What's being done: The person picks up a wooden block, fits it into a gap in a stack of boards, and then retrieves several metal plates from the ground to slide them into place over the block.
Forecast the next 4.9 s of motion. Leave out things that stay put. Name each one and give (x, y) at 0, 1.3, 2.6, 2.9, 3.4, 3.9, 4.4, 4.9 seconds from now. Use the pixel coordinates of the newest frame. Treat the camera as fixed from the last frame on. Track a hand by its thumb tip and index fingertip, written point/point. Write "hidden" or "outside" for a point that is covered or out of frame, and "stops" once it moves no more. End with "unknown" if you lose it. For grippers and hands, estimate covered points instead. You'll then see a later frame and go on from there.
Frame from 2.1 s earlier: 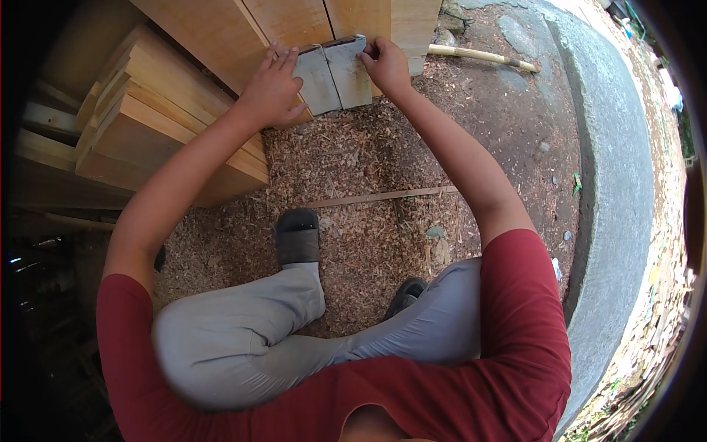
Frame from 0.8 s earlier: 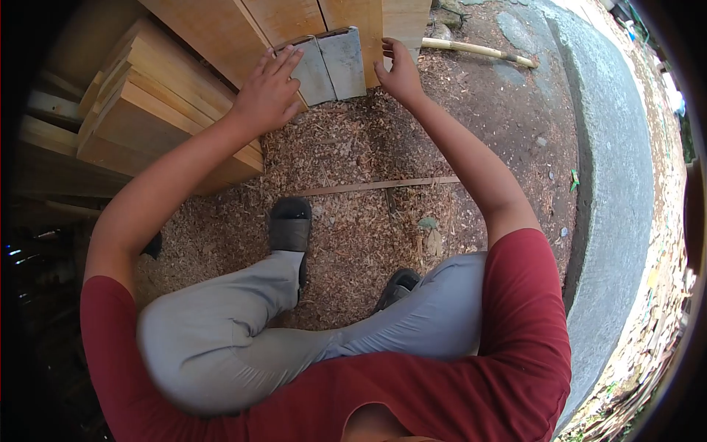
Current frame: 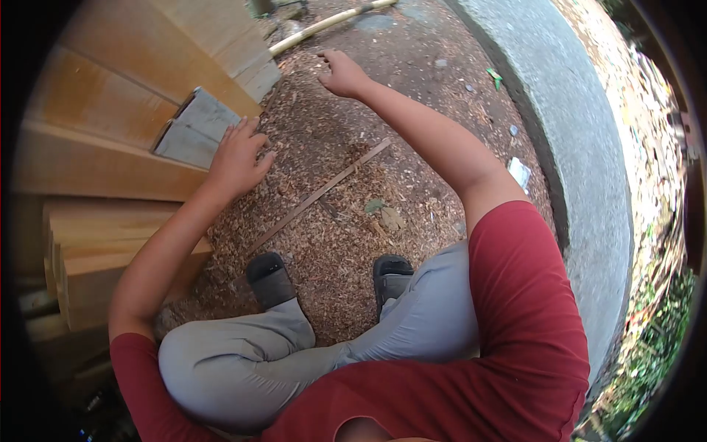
black plastic bag: hidden (511, 220) (504, 273) (504, 274) (504, 274) (504, 274) (504, 274) hidden
whitish-grey metal plate: (518, 173) (518, 173) (518, 173) (518, 173) (514, 196) (496, 197) (436, 197) (382, 162)
left hand: (269, 155)/(261, 147) (423, 221)/(416, 217) (427, 243)/(425, 240) (432, 227)/(430, 226) (422, 190)/(421, 189) (444, 211)/(445, 206) (416, 217)/(439, 183) (377, 165)/(368, 153)
right hand: (317, 76)/(319, 55) (484, 241)/(494, 233) (518, 291)/(521, 292) (488, 254)/(497, 252) (491, 221)/(510, 226) (481, 235)/(501, 227) (447, 231)/(462, 199) (401, 165)/(396, 149)

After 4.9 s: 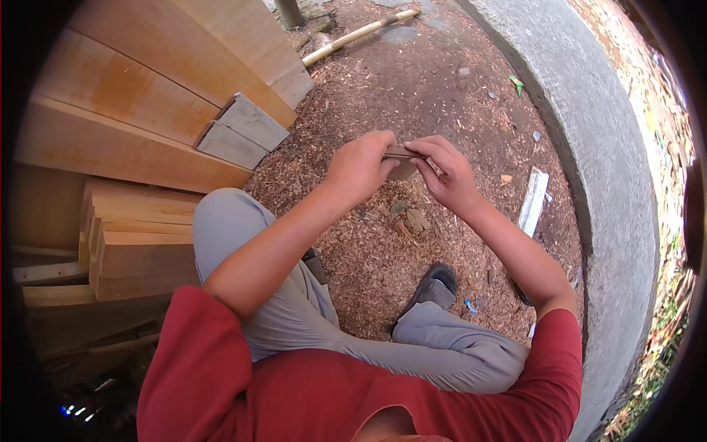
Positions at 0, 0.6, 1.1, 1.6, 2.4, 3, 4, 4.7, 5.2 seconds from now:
whitish-grey metal plate: (402, 161) (234, 173) (218, 163) (224, 160) (229, 151) (232, 149) (237, 148) (230, 147) (230, 147)
left hand: (395, 162)/(387, 151) (223, 164)/(216, 155) (201, 159)/(192, 153) (204, 174)/(197, 156) (216, 178)/(200, 148) (224, 176)/(200, 146) (235, 162)/(217, 128) (444, 200)/(459, 192) (510, 241)/(512, 236)
right hand: (415, 161)/(410, 147) (239, 154)/(226, 148) (213, 144)/(198, 148) (229, 144)/(204, 139) (248, 120)/(220, 104) (253, 125)/(234, 96) (293, 107)/(268, 76) (506, 206)/(508, 194) (521, 241)/(537, 242)

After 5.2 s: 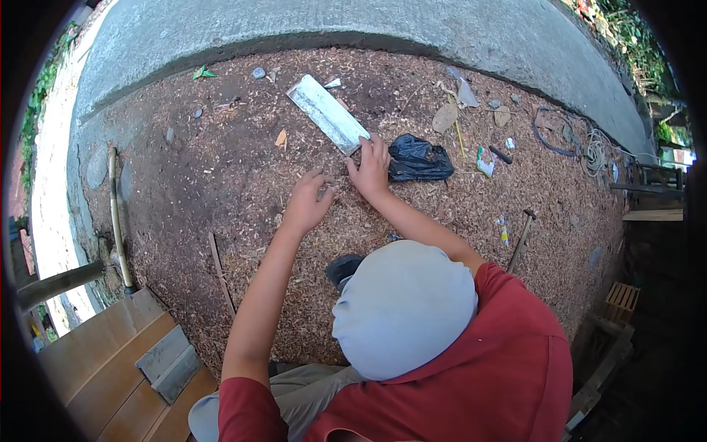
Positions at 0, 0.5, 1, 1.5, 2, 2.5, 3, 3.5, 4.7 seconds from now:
whitish-grey metal plate: (328, 114) (329, 112) (295, 121) (206, 226) (180, 361) (164, 374) (167, 371) (165, 368) (166, 364)
left hand: (331, 190)/(329, 180) (313, 196)/(310, 186) (197, 237)/(194, 223) (164, 371)/(156, 361) (185, 384)/(171, 378) (174, 400)/(156, 404) (181, 401)/(161, 405) (181, 399)/(161, 403) (176, 392)/(160, 401)
right hand: (351, 159)/(362, 138) (343, 158)/(358, 136) (310, 158)/(311, 131) (191, 241)/(172, 247) (162, 380)/(161, 392) (148, 383)/(148, 390) (152, 382)/(150, 385) (150, 378)/(143, 382) (154, 372)/(143, 378)

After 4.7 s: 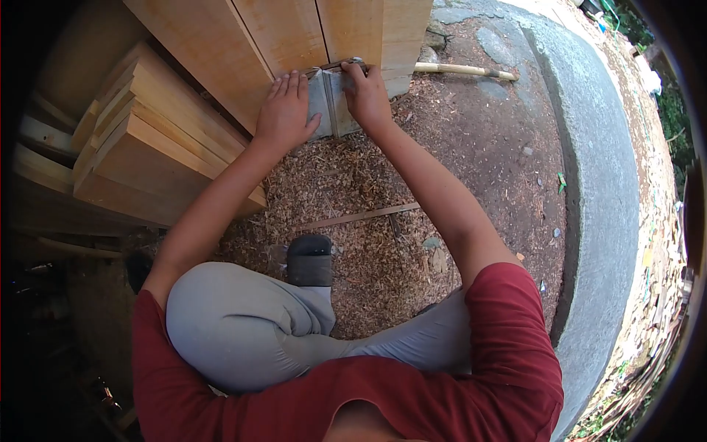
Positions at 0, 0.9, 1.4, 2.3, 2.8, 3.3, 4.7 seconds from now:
whitish-grey metal plate: (342, 104) (341, 101) (334, 105) (324, 105) (330, 106) (340, 105) (352, 102)
left hand: (316, 114)/(301, 77) (302, 114)/(298, 77) (298, 116)/(296, 78) (301, 115)/(296, 77) (303, 118)/(296, 78) (304, 119)/(295, 77) unknown
right hand: (348, 89)/(346, 66) (332, 102)/(344, 72) (337, 95)/(356, 66) (338, 91)/(339, 65) (346, 92)/(345, 66) (351, 102)/(365, 61) (356, 111)/(377, 74)

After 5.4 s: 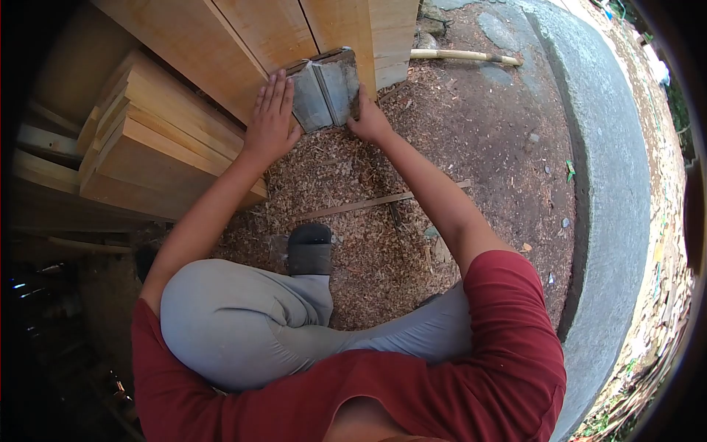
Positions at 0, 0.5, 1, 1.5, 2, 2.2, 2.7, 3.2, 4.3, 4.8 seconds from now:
long thin wooden strip: (376, 201) (376, 201) (376, 201) (380, 189) (289, 103) (225, 92) (151, 94) (178, 99) (207, 99) (207, 99)
left hand: (296, 121)/(289, 77) (298, 122)/(295, 78) (294, 131)/(295, 90) (288, 133)/(282, 101) (240, 90)/(241, 76) (174, 88)/(167, 65) (86, 102)/(61, 84) (107, 90)/(101, 65) (460, 273)/(462, 190) (418, 173)/(397, 153)
right hand: (349, 120)/(367, 83) (353, 124)/(368, 88) (358, 144)/(361, 122) (357, 196)/(356, 186) (324, 123)/(321, 115) (269, 120)/(266, 110) (180, 119)/(174, 99) (190, 108)/(185, 99) (488, 133)/(498, 102) (478, 203)/(486, 173)

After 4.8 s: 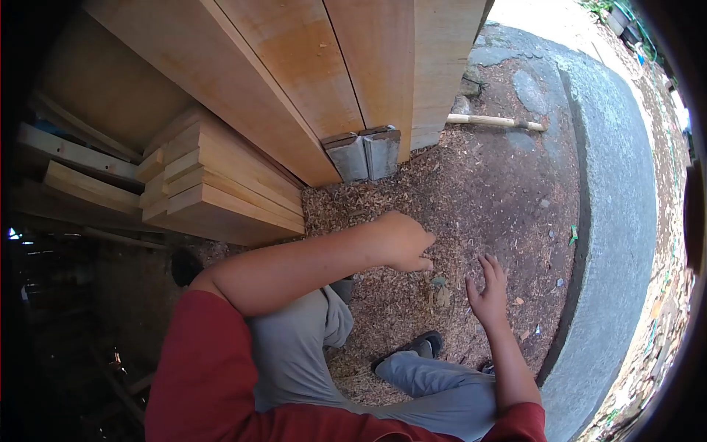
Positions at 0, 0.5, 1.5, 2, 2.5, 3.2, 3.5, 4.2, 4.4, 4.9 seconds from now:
left hand: (425, 266)/(415, 245) (292, 294)/(293, 273) outside outside outside (125, 425)/(131, 425) (109, 396)/(116, 398) (80, 358)/(85, 359) (79, 353)/(84, 355) (86, 353)/(91, 356)
right hand: (470, 279)/(481, 257) (428, 362)/(435, 349) outside/(416, 441) (128, 419)/(129, 408) (91, 364)/(93, 357) (79, 307)/(81, 303) (62, 314)/(64, 311) (55, 306)/(57, 302) (57, 303)/(60, 299) (59, 281)/(60, 281)

